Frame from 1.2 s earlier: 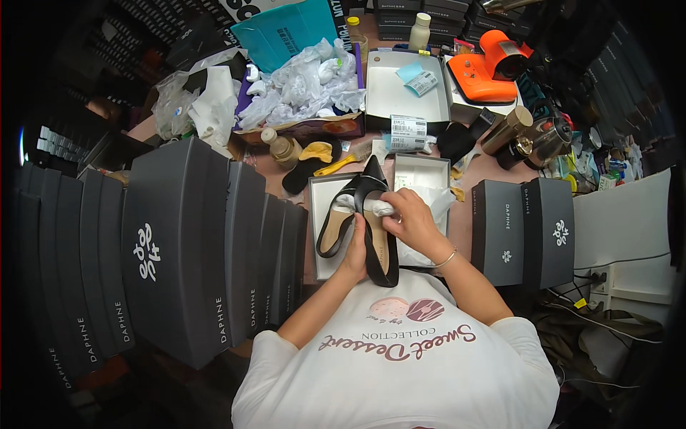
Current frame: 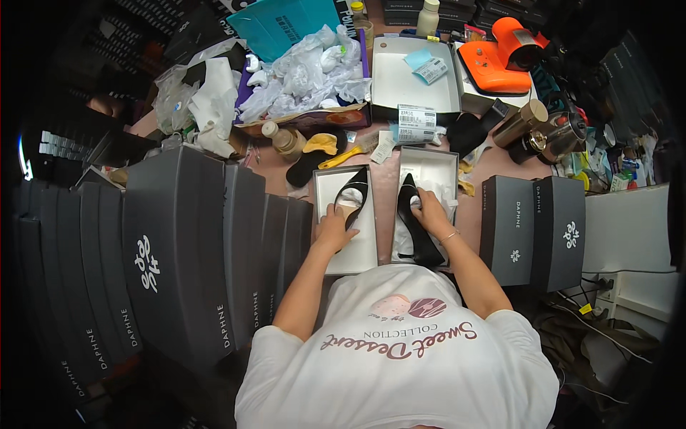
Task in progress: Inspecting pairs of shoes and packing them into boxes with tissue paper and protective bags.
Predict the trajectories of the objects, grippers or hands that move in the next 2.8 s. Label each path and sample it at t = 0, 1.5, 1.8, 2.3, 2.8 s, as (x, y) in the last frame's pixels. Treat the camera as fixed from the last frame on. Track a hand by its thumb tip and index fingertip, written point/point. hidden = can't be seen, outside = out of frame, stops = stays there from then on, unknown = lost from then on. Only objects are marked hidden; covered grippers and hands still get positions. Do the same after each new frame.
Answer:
black pointed-toe shoe: (348, 204) (361, 241) (355, 259) (347, 270) (368, 277)
open shoe box lined with tissue: (427, 206) (427, 206) (427, 206) (406, 210) (412, 207)
left hand: (353, 229)/(336, 207) (342, 215)/(378, 230) (342, 224)/(364, 217) (332, 240)/(362, 241) (356, 249)/(382, 250)
right hand: (411, 210)/(418, 190) (412, 233)/(417, 208) (370, 231)/(374, 201) (430, 225)/(432, 209) (461, 158)/(472, 152)

